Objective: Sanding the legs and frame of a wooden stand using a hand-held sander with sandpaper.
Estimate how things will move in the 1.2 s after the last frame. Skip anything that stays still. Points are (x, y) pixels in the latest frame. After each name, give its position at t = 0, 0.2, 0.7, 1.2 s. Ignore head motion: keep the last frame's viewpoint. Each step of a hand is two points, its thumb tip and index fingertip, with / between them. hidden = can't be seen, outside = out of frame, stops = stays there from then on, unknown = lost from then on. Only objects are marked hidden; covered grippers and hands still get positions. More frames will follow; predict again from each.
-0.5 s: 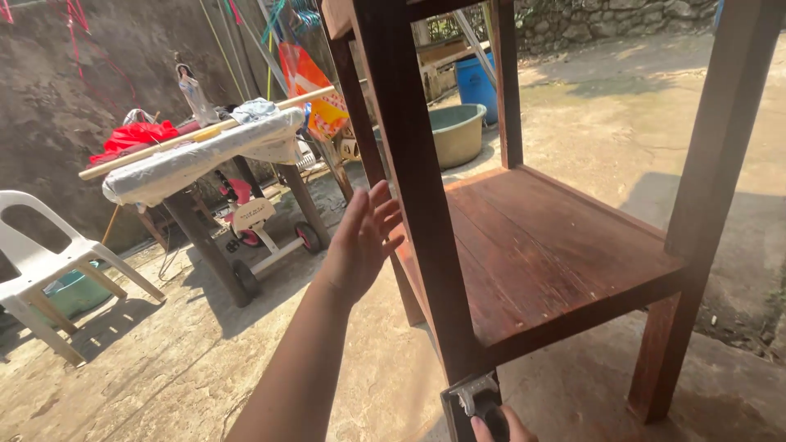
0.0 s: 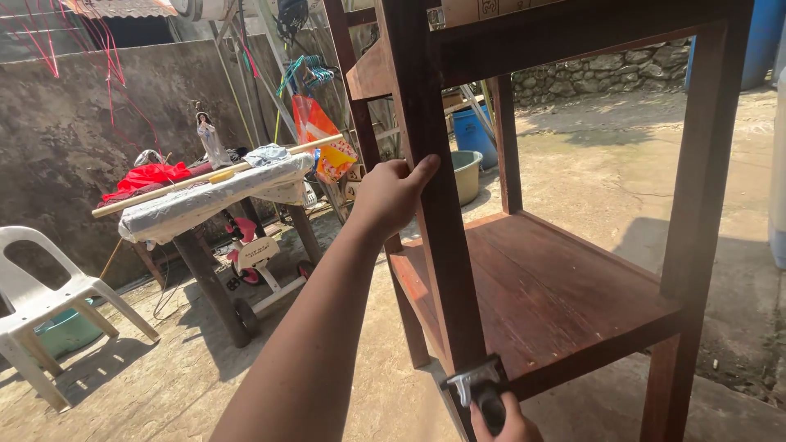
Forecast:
black hand sander with metal clamp: (478, 389) (477, 399) outside (472, 435)
left hand: (437, 161)/(420, 191) (436, 153)/(416, 185) (430, 171)/(418, 189) (405, 286)/(454, 309)
right hand: (476, 411)/(489, 402) (476, 410)/(492, 400) outside outside

